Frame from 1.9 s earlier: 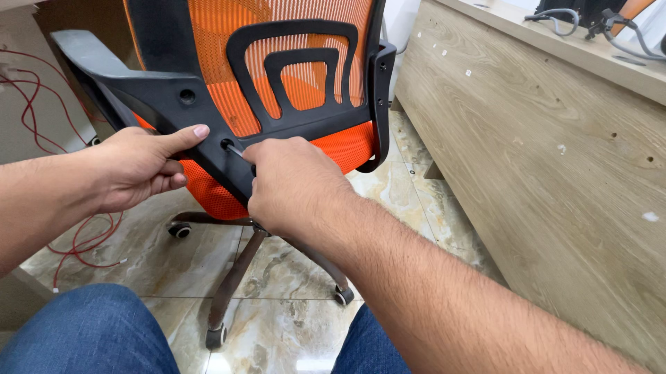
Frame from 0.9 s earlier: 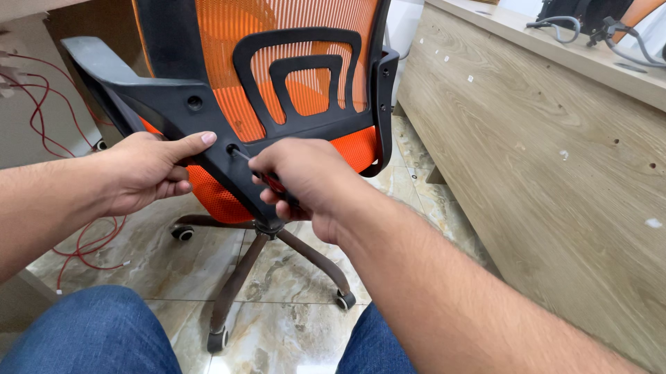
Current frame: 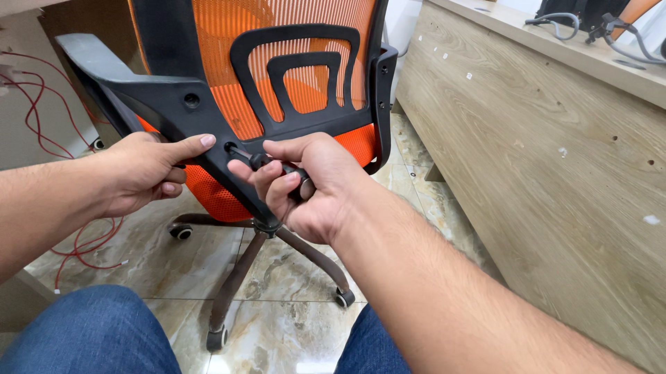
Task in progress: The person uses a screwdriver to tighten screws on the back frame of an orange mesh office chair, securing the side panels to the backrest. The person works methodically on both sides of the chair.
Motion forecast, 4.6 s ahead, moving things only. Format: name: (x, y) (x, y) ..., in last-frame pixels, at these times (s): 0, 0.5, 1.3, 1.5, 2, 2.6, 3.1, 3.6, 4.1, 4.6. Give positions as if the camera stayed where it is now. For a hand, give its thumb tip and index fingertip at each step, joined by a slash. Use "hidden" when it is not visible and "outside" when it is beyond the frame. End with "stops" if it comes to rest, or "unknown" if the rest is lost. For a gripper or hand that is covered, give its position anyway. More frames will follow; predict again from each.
black and red screwdriver: (271, 169) (258, 167) (255, 171) (269, 169) (253, 170) (270, 168) (274, 164) (250, 163) (275, 171) (254, 169)
right hand: (262, 152)/(253, 160) (261, 187)/(244, 165) (267, 193)/(259, 190) (260, 147)/(247, 158) (265, 195)/(255, 189) (257, 153)/(253, 156) (262, 133)/(260, 152) (264, 187)/(250, 183) (271, 140)/(254, 158) (252, 176)/(248, 158)

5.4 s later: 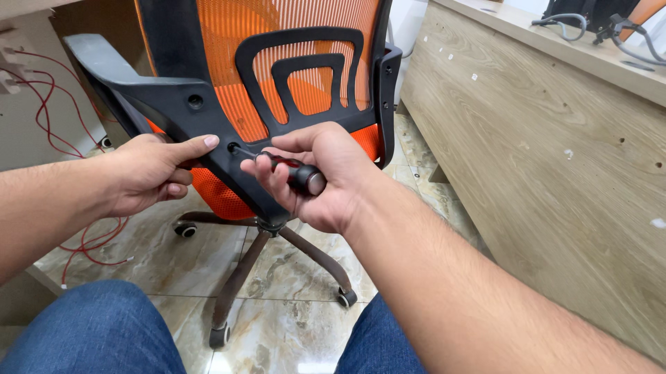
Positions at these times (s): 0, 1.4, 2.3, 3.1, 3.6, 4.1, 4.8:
black and red screwdriver: (283, 168) (274, 170) (279, 157) (280, 154) (268, 170) (263, 169) (255, 165)
right hand: (284, 144)/(271, 157) (252, 146)/(246, 146) (278, 134)/(273, 144) (275, 120)/(264, 145) (248, 148)/(258, 163) (271, 189)/(255, 171) (260, 180)/(250, 176)

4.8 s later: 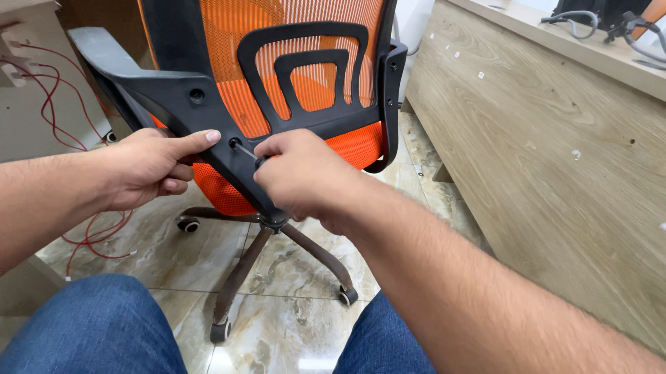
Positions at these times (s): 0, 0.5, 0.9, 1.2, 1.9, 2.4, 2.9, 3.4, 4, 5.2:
black and red screwdriver: (259, 162) (282, 162) (276, 162) (278, 162) (284, 155) (262, 169) (263, 170) (278, 167) (280, 175) (286, 176)
left hand: (214, 134)/(205, 148) (215, 134)/(207, 149) (213, 133)/(208, 147) (217, 135)/(200, 153) (215, 136)/(202, 153) (215, 137)/(202, 153) (215, 136)/(203, 154) (216, 136)/(205, 153) (216, 140)/(211, 156) (189, 164)/(185, 174)
right hand: (264, 177)/(253, 173) (283, 132)/(258, 151) (268, 141)/(252, 152) (271, 137)/(250, 151) (289, 135)/(277, 152) (263, 186)/(264, 188) (268, 188)/(256, 185) (267, 146)/(258, 154) (266, 159)/(262, 159) (274, 158)/(270, 169)

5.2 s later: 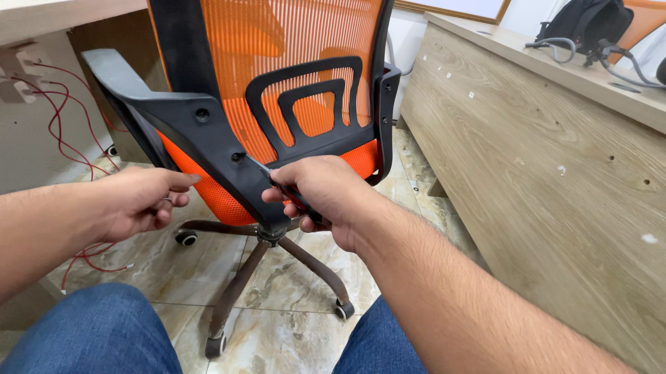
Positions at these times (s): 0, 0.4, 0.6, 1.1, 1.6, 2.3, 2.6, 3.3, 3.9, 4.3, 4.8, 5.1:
black and red screwdriver: (286, 192) (293, 185) (299, 180) (300, 181) (289, 178) (282, 178) (283, 179) stops
small black screw: hidden (147, 197) (164, 186) hidden hidden hidden hidden hidden hidden hidden hidden hidden
left hand: (192, 180)/(188, 189) (153, 174)/(153, 186) (155, 180)/(161, 181) (147, 121)/(194, 112) (90, 105)/(129, 126) (210, 119)/(154, 120) (213, 126)/(164, 122) (203, 121)/(183, 109) (201, 120)/(176, 101) (201, 121)/(179, 110) (205, 121)/(181, 109) (218, 129)/(185, 110)
right hand: (275, 175)/(271, 185) (283, 174)/(279, 177) (287, 173)/(283, 181) (289, 171)/(285, 182) (276, 162)/(275, 185) (270, 159)/(269, 183) (269, 161)/(269, 184) (269, 162)/(268, 185) (268, 165)/(267, 187) (266, 165)/(267, 187) (269, 171)/(267, 188) (273, 163)/(267, 184)

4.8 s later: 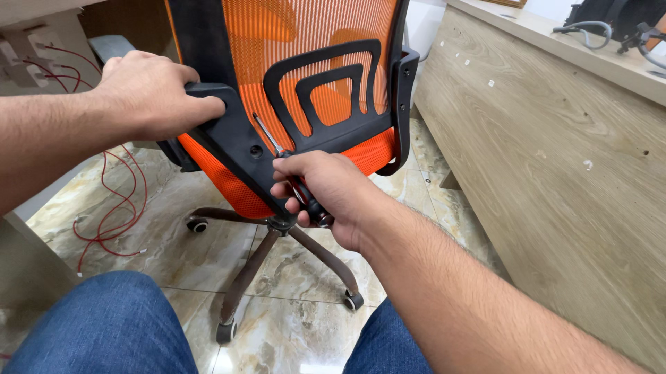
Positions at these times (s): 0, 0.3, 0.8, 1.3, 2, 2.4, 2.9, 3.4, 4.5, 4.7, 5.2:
black and red screwdriver: (292, 177) (295, 176) (293, 180) (302, 202) (299, 192) (290, 179) (283, 173) (293, 182) (301, 176) (307, 172) (327, 167)
left hand: (213, 109)/(190, 97) (227, 117)/(194, 97) (228, 139)/(196, 89) (226, 139)/(194, 92) (224, 139)/(194, 91) (225, 139)/(195, 90) (225, 139)/(194, 91) (223, 139)/(197, 99) (217, 114)/(171, 68) (213, 114)/(170, 71) (182, 107)/(146, 75)
right hand: (279, 162)/(277, 181) (283, 155)/(277, 176) (283, 164)/(279, 188) (294, 193)/(292, 213) (300, 174)/(280, 197) (292, 191)/(300, 195) (287, 175)/(272, 176) (284, 159)/(278, 172) (302, 162)/(294, 169) (303, 157)/(299, 174) (314, 146)/(314, 160)

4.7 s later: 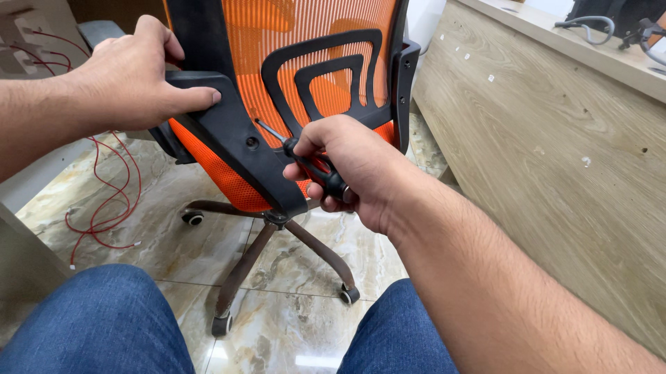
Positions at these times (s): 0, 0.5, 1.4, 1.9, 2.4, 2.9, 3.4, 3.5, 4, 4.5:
orange mesh office chair: (295, 113) (291, 115) (289, 120) (286, 120) (281, 118) (237, 116) (240, 120) (240, 121) (251, 117) (245, 117)
black and red screwdriver: (305, 161) (325, 156) (350, 154) (379, 142) (389, 148) (399, 172) (390, 178) (392, 180) (402, 165) (399, 185)
left hand: (207, 103)/(162, 56) (175, 95)/(137, 61) (153, 87)/(132, 86) (186, 94)/(149, 64) (163, 79)/(129, 69) (108, 61)/(75, 46) unknown
right hand: (300, 146)/(297, 164) (312, 135)/(312, 150) (335, 131)/(332, 148) (370, 119)/(369, 128) (381, 124)/(378, 134) (389, 149)/(390, 161) (378, 159)/(382, 171) (381, 161)/(383, 172) (396, 143)/(391, 153) (390, 169)/(389, 173)

